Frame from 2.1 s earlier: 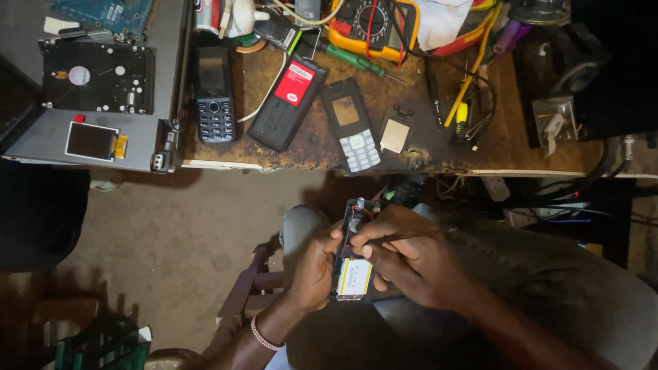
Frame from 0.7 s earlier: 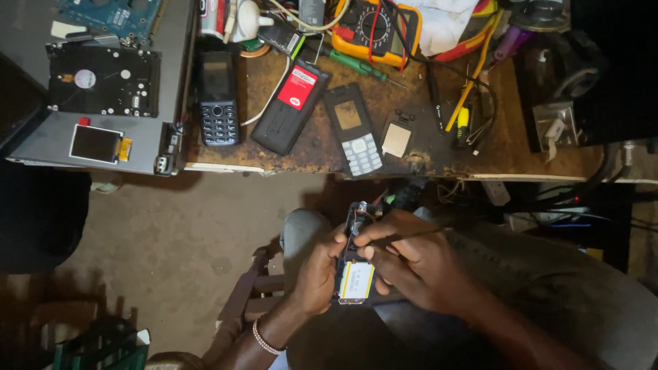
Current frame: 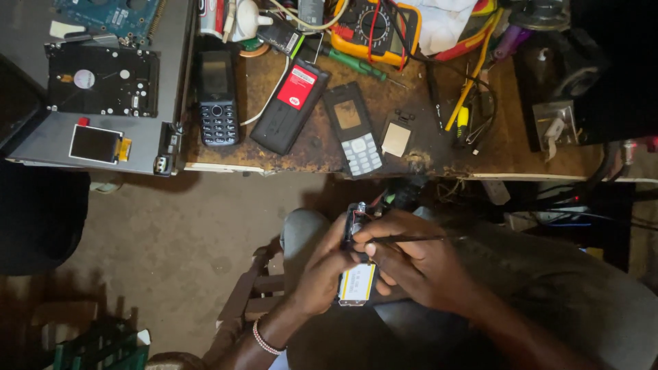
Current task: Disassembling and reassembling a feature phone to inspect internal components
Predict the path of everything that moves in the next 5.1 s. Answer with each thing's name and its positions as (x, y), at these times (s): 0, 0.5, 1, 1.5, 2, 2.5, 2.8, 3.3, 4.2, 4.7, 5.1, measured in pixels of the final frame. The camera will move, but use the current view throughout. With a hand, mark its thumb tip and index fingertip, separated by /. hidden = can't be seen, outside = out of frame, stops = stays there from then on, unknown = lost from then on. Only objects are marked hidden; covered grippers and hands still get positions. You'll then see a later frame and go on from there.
opened feature phone with circuit board: (358, 255) (360, 255) (358, 255) (360, 255) (362, 255) (360, 259) (359, 260) (359, 260) (360, 259) (350, 253) (341, 235)
black tweezers: (409, 238) (419, 236) (418, 235) (423, 226) (426, 216) (418, 226) (419, 227) (420, 229) (420, 225) (437, 123) (431, 117)
left hand: (361, 255)/(371, 208) (350, 252)/(368, 221) (360, 251)/(382, 228) (358, 253)/(379, 217) (358, 255)/(382, 217) (353, 231)/(376, 233) (350, 228)/(379, 230) (356, 234)/(379, 233) (355, 230)/(379, 227) (324, 217)/(369, 221) (315, 207)/(361, 211)
right hand: (370, 250)/(358, 239) (378, 247)/(365, 236) (378, 245)/(366, 235) (384, 233)/(370, 227) (394, 224)/(381, 214) (383, 231)/(371, 220) (381, 230)/(370, 221) (380, 230)/(368, 219) (383, 230)/(369, 218) (438, 144)/(453, 161) (397, 178)/(393, 178)

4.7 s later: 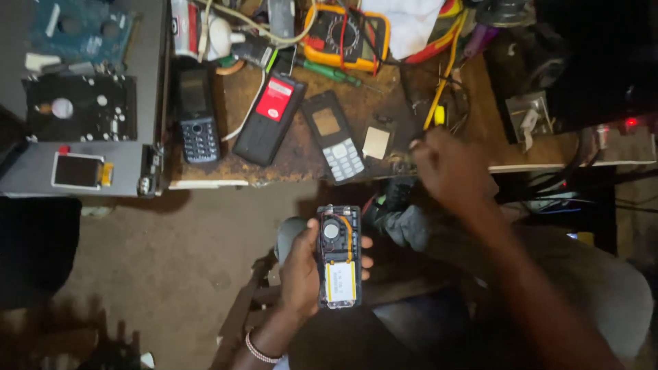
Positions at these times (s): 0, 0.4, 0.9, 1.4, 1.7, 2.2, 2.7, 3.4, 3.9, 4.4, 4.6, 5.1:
opened feature phone with circuit board: (339, 256) (328, 239) (321, 231) (318, 231) (319, 231) (321, 231) (322, 232) (326, 234) (335, 241) stops
left hand: (311, 222)/(357, 224) (301, 214)/(347, 214) (286, 211)/(345, 213) (289, 212)/(343, 216) (286, 212)/(347, 217) (288, 212)/(348, 219) (287, 213)/(350, 218) (292, 217)/(351, 222) (301, 222)/(354, 225) (303, 224)/(356, 230) (303, 226)/(361, 225) (307, 228)/(359, 226)
right hand: (418, 144)/(434, 159) (377, 179)/(374, 180) (338, 263)/(335, 252) (336, 278)/(332, 264) (335, 275)/(333, 263) (342, 270)/(337, 260) (335, 269)/(335, 260) (340, 275)/(329, 257) (356, 226)/(348, 203) (357, 225)/(354, 201) (374, 200)/(371, 190) (366, 217)/(359, 203)

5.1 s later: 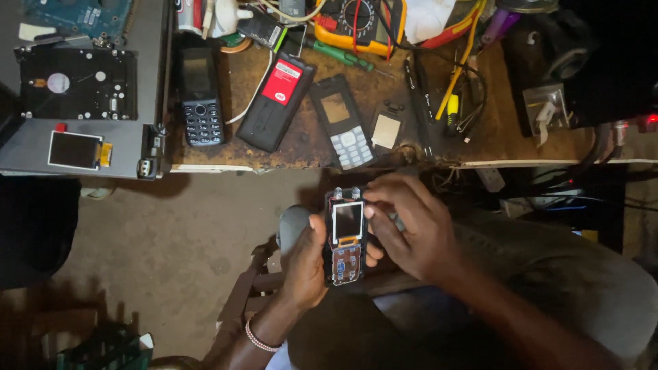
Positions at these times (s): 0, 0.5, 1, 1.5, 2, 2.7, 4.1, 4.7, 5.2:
opened feature phone with circuit board: (345, 236) (354, 243) stops
left hand: (314, 219)/(366, 219) (330, 228)/(379, 236) (332, 230)/(375, 222) (333, 231)/(379, 230) (333, 230)/(375, 214) (337, 233)/(379, 219) (332, 230)/(378, 210) (320, 226)/(381, 237) (322, 226)/(382, 235)
right hand: (376, 210)/(368, 195) (375, 209)/(361, 194) (379, 211)/(364, 194) (376, 211)/(363, 194) (376, 207)/(365, 191) (373, 217)/(360, 192) (382, 210)/(370, 197) (398, 155)/(398, 125) (396, 151)/(399, 139)

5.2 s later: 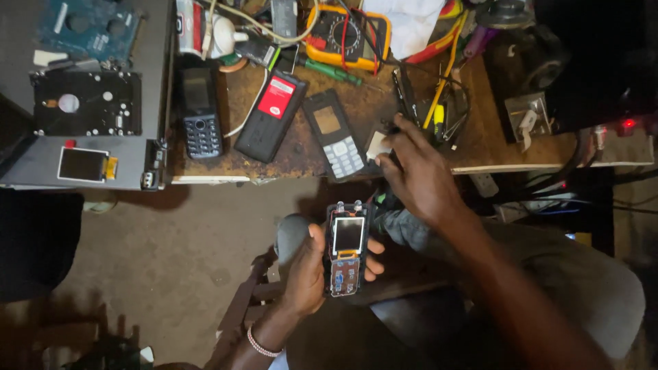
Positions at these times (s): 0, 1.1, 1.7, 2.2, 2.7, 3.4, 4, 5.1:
opened feature phone with circuit board: (347, 249) (341, 235) (335, 241) (334, 240) (333, 238) (339, 244) stops
small black inner cover with beige pad: (379, 145) (366, 217) (365, 259) (370, 267) (366, 266) (336, 229) (336, 229) (341, 231)
left hand: (313, 230)/(371, 238) (308, 214)/(366, 237) (304, 222)/(339, 210) (301, 219)/(355, 239) (293, 222)/(349, 216) (298, 230)/(351, 209) (298, 232)/(358, 220) (328, 230)/(354, 207)
right hand: (383, 158)/(386, 147) (368, 235)/(359, 199) (376, 279)/(345, 208) (381, 289)/(348, 231) (376, 287)/(350, 239) (342, 250)/(341, 211) (343, 245)/(339, 210) (348, 248)/(340, 217)

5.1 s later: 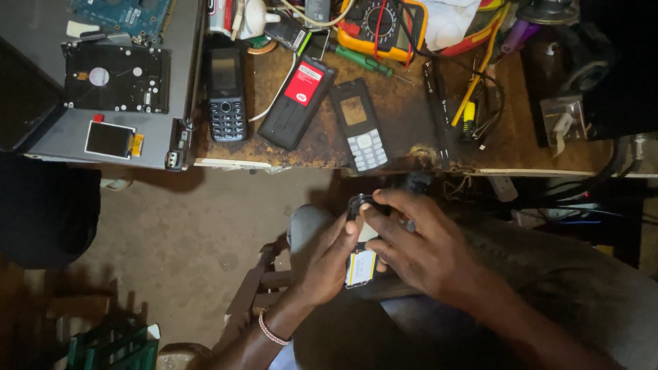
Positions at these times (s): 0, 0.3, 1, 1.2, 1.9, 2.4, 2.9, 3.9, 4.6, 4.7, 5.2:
opened feature phone with circuit board: (363, 241) (364, 241) (364, 246) (366, 246) (370, 248) (372, 249) (372, 249) (374, 252) (370, 251) (370, 252) (356, 245)
small black inner cover with beige pad: (367, 226) (369, 228) (366, 234) (368, 235) (372, 238) (373, 238) (373, 238) (376, 241) (372, 240) (372, 240) (357, 227)
left hand: (353, 224)/(378, 202) (359, 223)/(379, 203) (358, 229)/(379, 215) (360, 232)/(383, 219) (361, 232)/(383, 232) (361, 232)/(383, 237) (366, 231)/(387, 223) (369, 237)/(389, 230) (364, 234)/(383, 230) (363, 234)/(383, 231) (345, 218)/(372, 216)
right hand: (371, 244)/(366, 212) (375, 246)/(365, 213) (389, 226)/(389, 201) (389, 230)/(390, 212) (387, 229)/(399, 219) (390, 225)/(383, 225) (392, 224)/(382, 220) (393, 225)/(377, 214) (389, 228)/(374, 207) (392, 230)/(377, 204) (387, 226)/(375, 219)

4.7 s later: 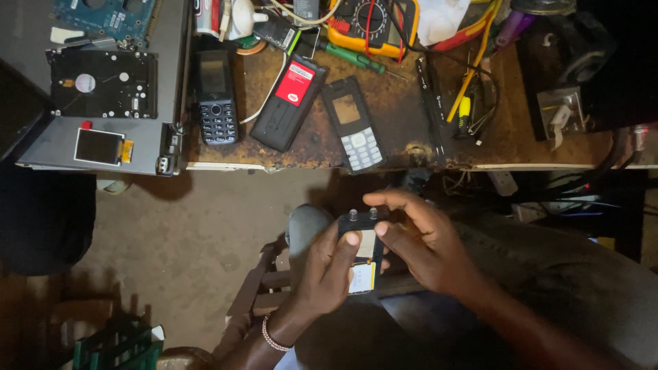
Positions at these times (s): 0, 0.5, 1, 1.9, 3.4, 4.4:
opened feature phone with circuit board: (361, 252) (348, 244) (349, 244) (351, 245) (336, 232) (358, 240)
small black inner cover with beige pad: (363, 239) (348, 226) (348, 226) (351, 226) (333, 209) (358, 217)
left hand: (353, 234)/(375, 230) (336, 218)/(364, 215) (335, 218)/(365, 211) (337, 218)/(360, 218) (331, 228)/(339, 215) (326, 224)/(368, 194)
right hand: (382, 229)/(368, 203) (378, 225)/(366, 218) (374, 228)/(364, 223) (364, 233)/(362, 223) (350, 275)/(349, 260) (362, 241)/(358, 236)

